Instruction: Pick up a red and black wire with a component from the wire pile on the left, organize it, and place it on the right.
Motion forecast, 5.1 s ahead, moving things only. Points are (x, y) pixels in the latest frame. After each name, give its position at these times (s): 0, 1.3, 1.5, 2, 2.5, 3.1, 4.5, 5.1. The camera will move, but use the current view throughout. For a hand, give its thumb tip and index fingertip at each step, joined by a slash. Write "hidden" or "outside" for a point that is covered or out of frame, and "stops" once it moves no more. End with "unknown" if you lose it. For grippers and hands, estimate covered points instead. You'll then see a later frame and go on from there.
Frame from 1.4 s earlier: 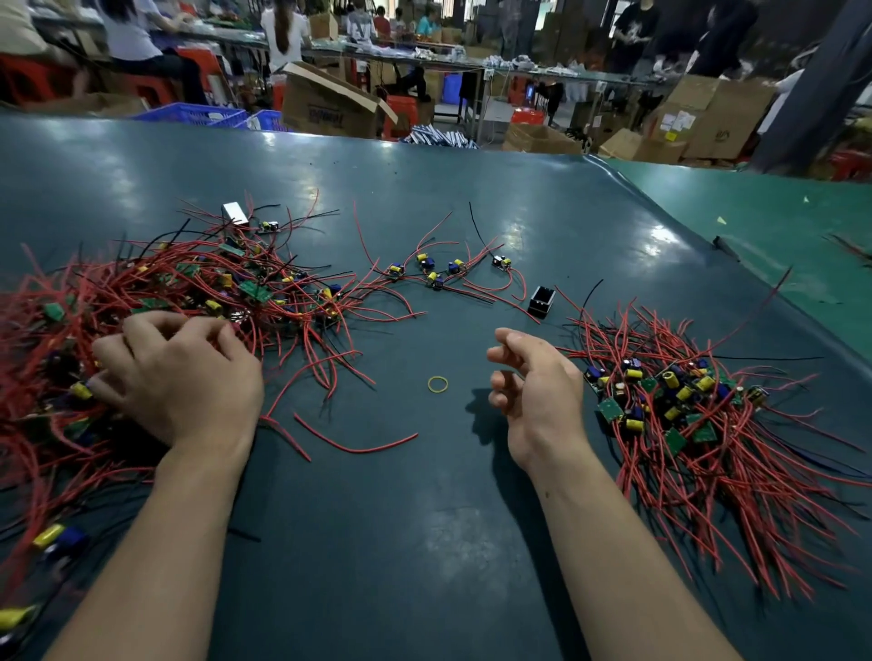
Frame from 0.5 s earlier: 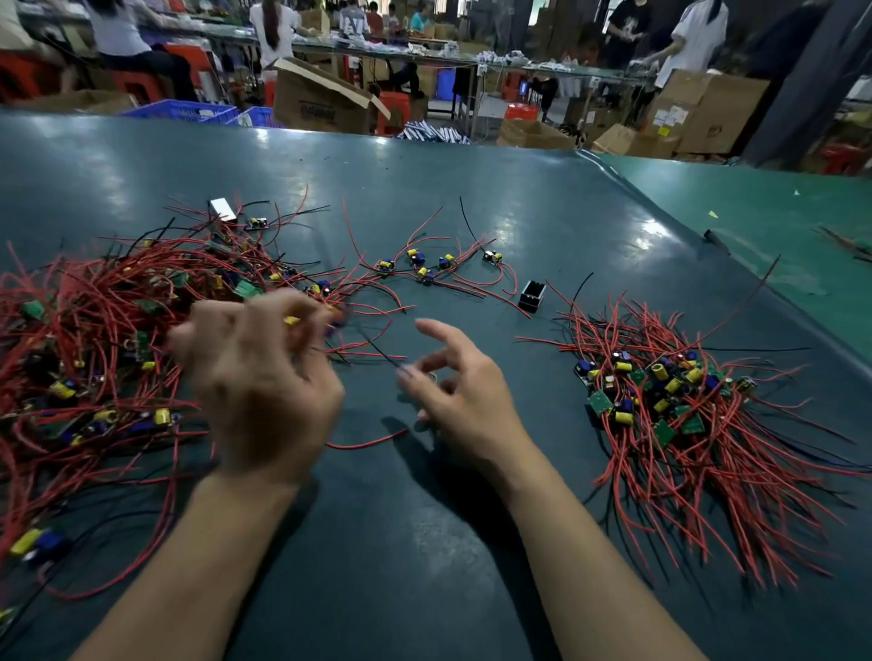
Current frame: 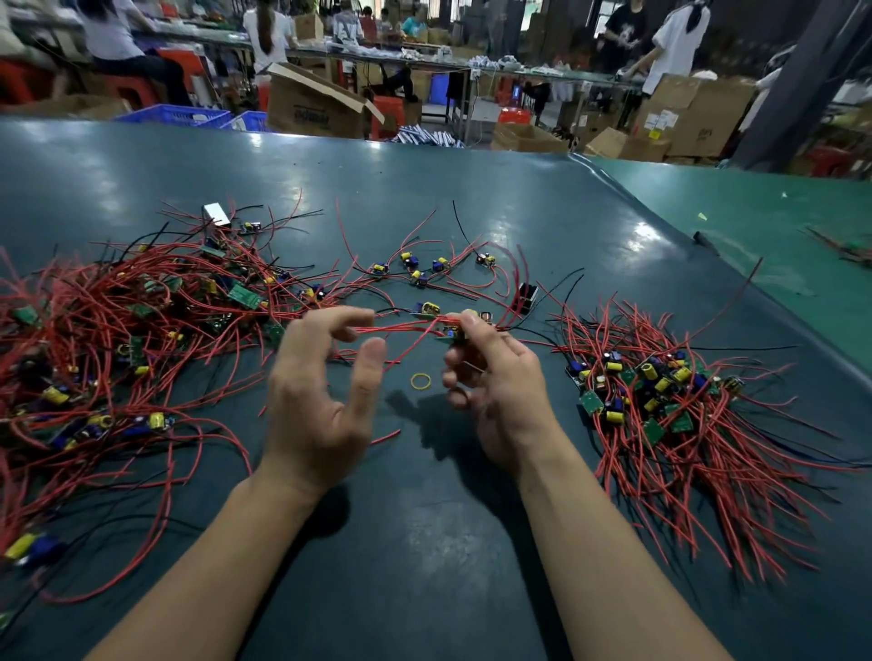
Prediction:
small circuit board with red and black wires: (450, 331) (392, 341) (399, 343) (418, 353) (410, 376) (412, 386) (407, 375) (383, 361)
left hand: (378, 336)/(366, 310) (413, 356)/(410, 360) (402, 350)/(406, 356) (422, 381)/(418, 352) (413, 364)/(417, 374) (425, 375)/(416, 387) (409, 362)/(411, 373) (388, 345)/(384, 347)
right hand: (458, 316)/(449, 327) (409, 342)/(424, 355) (419, 340)/(419, 353) (429, 332)/(434, 354) (473, 322)/(465, 332) (495, 327)/(499, 312) (514, 319)/(506, 336) (566, 327)/(565, 312)

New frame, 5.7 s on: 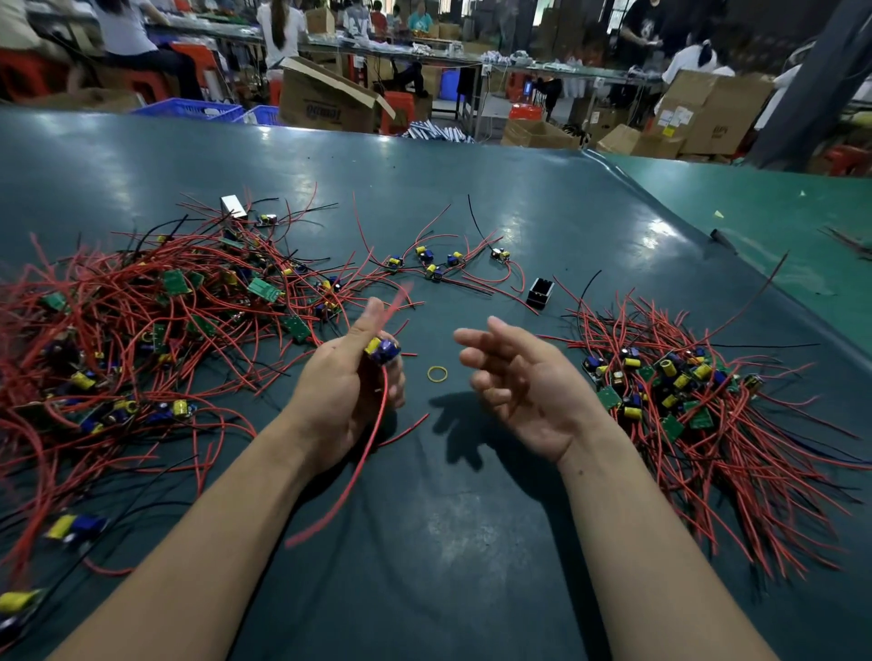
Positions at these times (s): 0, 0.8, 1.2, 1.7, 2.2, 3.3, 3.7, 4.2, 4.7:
small circuit board with red and black wires: (381, 350) (418, 419) (411, 384) (587, 288) (689, 340) stops
small circuit board with red and black wires: hidden hidden hidden hidden hidden (267, 295) (405, 324) (479, 311) (518, 323)
small circuit board with red and black wires: hidden hidden hidden hidden hidden hidden hidden (394, 354) (439, 362)
left hand: (388, 302)/(392, 360) (448, 380)/(441, 419) (420, 342)/(440, 359) (339, 300)/(365, 299) (330, 315)/(343, 309) (257, 307)/(244, 303) (366, 326)/(367, 315) (390, 335)/(382, 305) (455, 403)/(422, 289)
right hand: (483, 322)/(453, 342) (505, 321)/(497, 331) (426, 351)/(423, 400) (557, 285)/(556, 283) (537, 312)/(536, 309) (490, 321)/(491, 310) (431, 331)/(433, 315) (496, 307)/(490, 303) (521, 315)/(513, 315)

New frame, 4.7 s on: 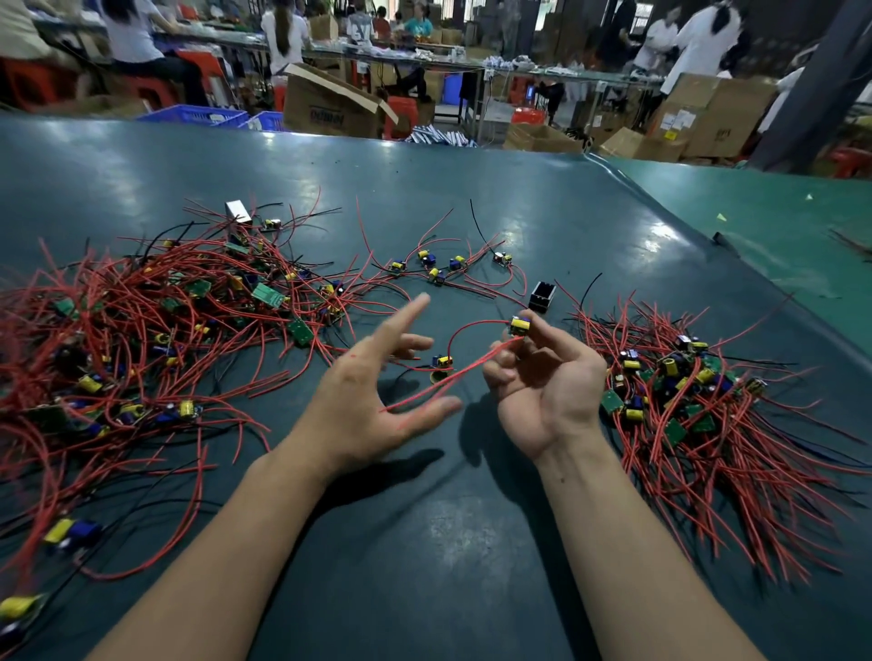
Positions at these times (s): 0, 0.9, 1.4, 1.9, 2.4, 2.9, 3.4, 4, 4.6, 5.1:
small circuit board with red and black wires: (519, 327) (511, 296) (415, 321) (421, 333) (428, 341) (427, 337) (427, 336) (417, 336) (383, 344) (427, 385)
small circuit board with red and black wires: (441, 365) (260, 340) stops
left hand: (457, 406)/(424, 293) (385, 325)/(347, 276) (420, 339)/(420, 338) (429, 352)/(425, 328) (434, 358)/(433, 338) (434, 355)/(434, 335) (432, 352)/(434, 332) (424, 350)/(427, 333) (389, 333)/(421, 327) (429, 361)/(449, 385)
right hand: (522, 319)/(514, 318) (519, 307)/(520, 301) (437, 339)/(433, 324) (434, 333)/(429, 341) (444, 333)/(449, 347) (460, 323)/(471, 335) (546, 309)/(540, 336) (444, 330)/(439, 339) (449, 339)/(434, 348) (434, 360)/(429, 362)

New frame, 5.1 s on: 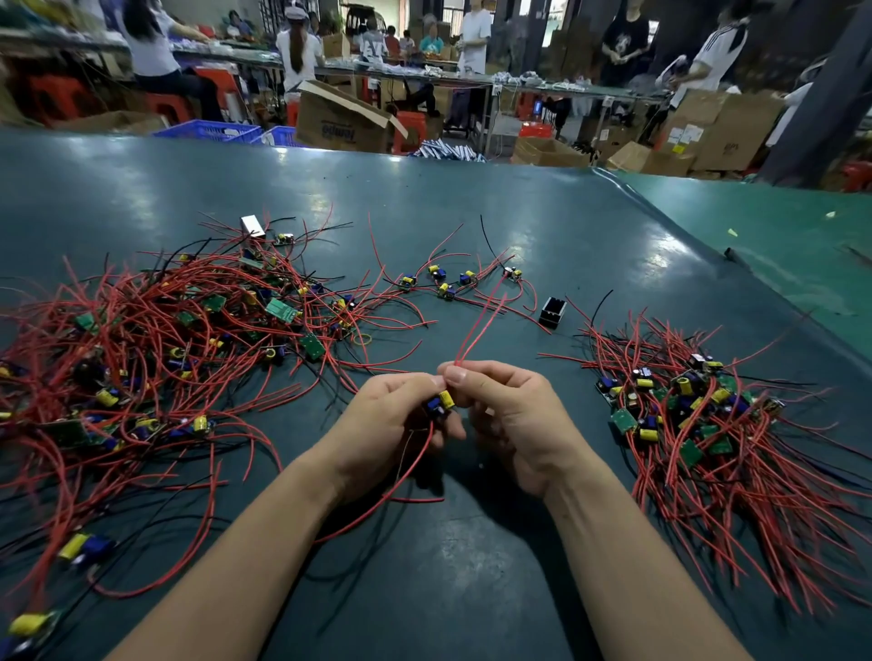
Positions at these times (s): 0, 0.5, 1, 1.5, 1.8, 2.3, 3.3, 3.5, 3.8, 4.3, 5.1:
small circuit board with red and black wires: (439, 403) (440, 407) (404, 368) (620, 331) (650, 398) stops
small circuit board with red and black wires: hidden hidden hidden hidden hidden hidden (428, 341) (434, 353) (444, 357) (449, 360) (438, 370)
left hand: (441, 378)/(461, 403) (448, 382)/(467, 414) (401, 344)/(436, 355) (342, 315)/(367, 316) (311, 311)/(320, 313) (195, 352)/(164, 344) (431, 351)/(413, 350) (443, 371)/(412, 347) (437, 373)/(434, 347) (404, 353)/(395, 346) (446, 374)/(442, 362)
right hand: (446, 378)/(440, 379) (490, 342)/(502, 354) (451, 347)/(439, 389) (600, 318)/(585, 324) (601, 362)/(584, 359) (542, 356)/(540, 354) (454, 341)/(425, 368) (452, 345)/(433, 365) (461, 350)/(454, 351) (468, 354)/(467, 357) (516, 341)/(518, 342)

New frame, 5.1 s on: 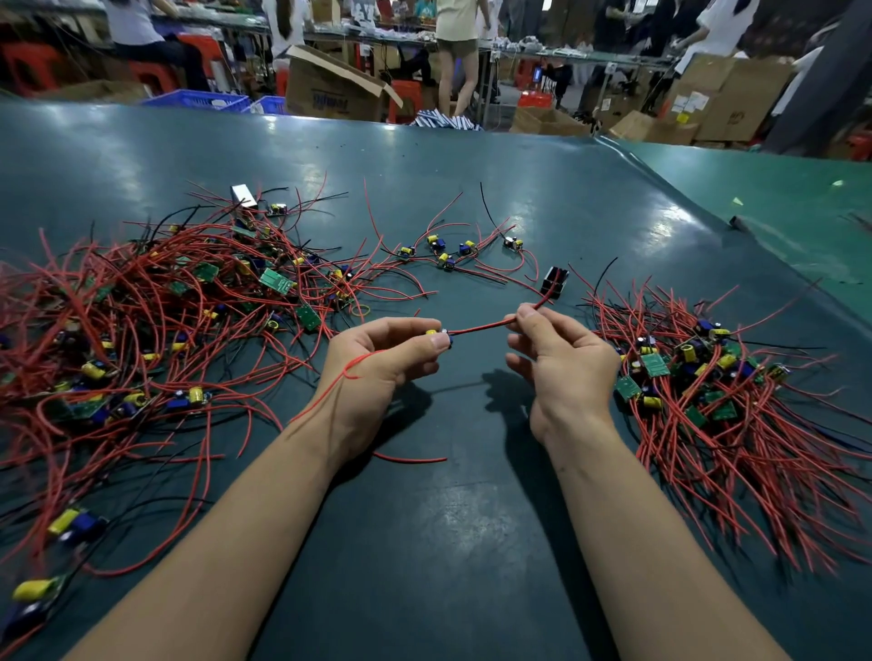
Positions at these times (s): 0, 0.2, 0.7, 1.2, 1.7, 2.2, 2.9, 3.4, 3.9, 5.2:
small circuit board with red and black wires: (439, 338) (443, 342) (449, 350) (454, 352) (446, 341) (416, 303) (441, 398) (435, 412) (415, 384) hidden
left hand: (447, 341)/(444, 329) (451, 346)/(449, 334) (452, 357)/(453, 342) (458, 361)/(459, 348) (453, 347)/(447, 331) (402, 305)/(395, 296) (472, 360)/(481, 409) (482, 385)/(469, 421) (445, 333)/(451, 376) (424, 351)/(428, 346)
right hand: (519, 308)/(521, 309) (539, 304)/(542, 303) (561, 317)/(574, 314) (570, 319)/(566, 323) (482, 319)/(483, 326) (552, 309)/(554, 316) (452, 340)/(431, 359) (505, 309)/(497, 317) (417, 352)/(404, 392) (599, 340)/(593, 347)

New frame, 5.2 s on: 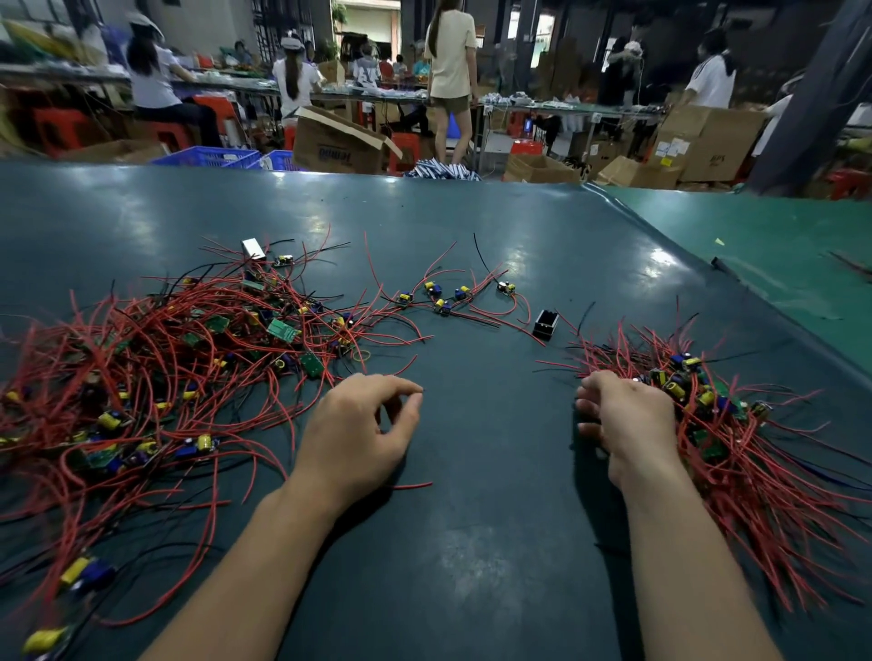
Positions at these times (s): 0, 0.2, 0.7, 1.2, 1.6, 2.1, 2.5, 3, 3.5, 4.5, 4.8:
small circuit board with red and black wires: hidden hidden hidden hidden hidden (470, 372) (454, 378) (436, 395) (446, 398) (440, 373) (441, 372)
left hand: (420, 397)/(425, 392) (401, 388)/(402, 378) (211, 362)/(172, 340) (222, 373)/(230, 365) (395, 354)/(398, 327) (480, 414)/(460, 436) (443, 382)/(447, 372) (429, 389)/(429, 376) (432, 391)/(412, 382) (433, 386)/(435, 367) (438, 386)/(435, 367)
right hand: (589, 381)/(583, 389) (614, 383)/(602, 392) (521, 377)/(510, 385) (516, 379)/(504, 388) (442, 411)/(440, 372) (483, 366)/(479, 363) (464, 369)/(458, 365) (430, 404)/(424, 380) (460, 393)/(461, 388) (457, 370)/(455, 370) (477, 354)/(478, 362)

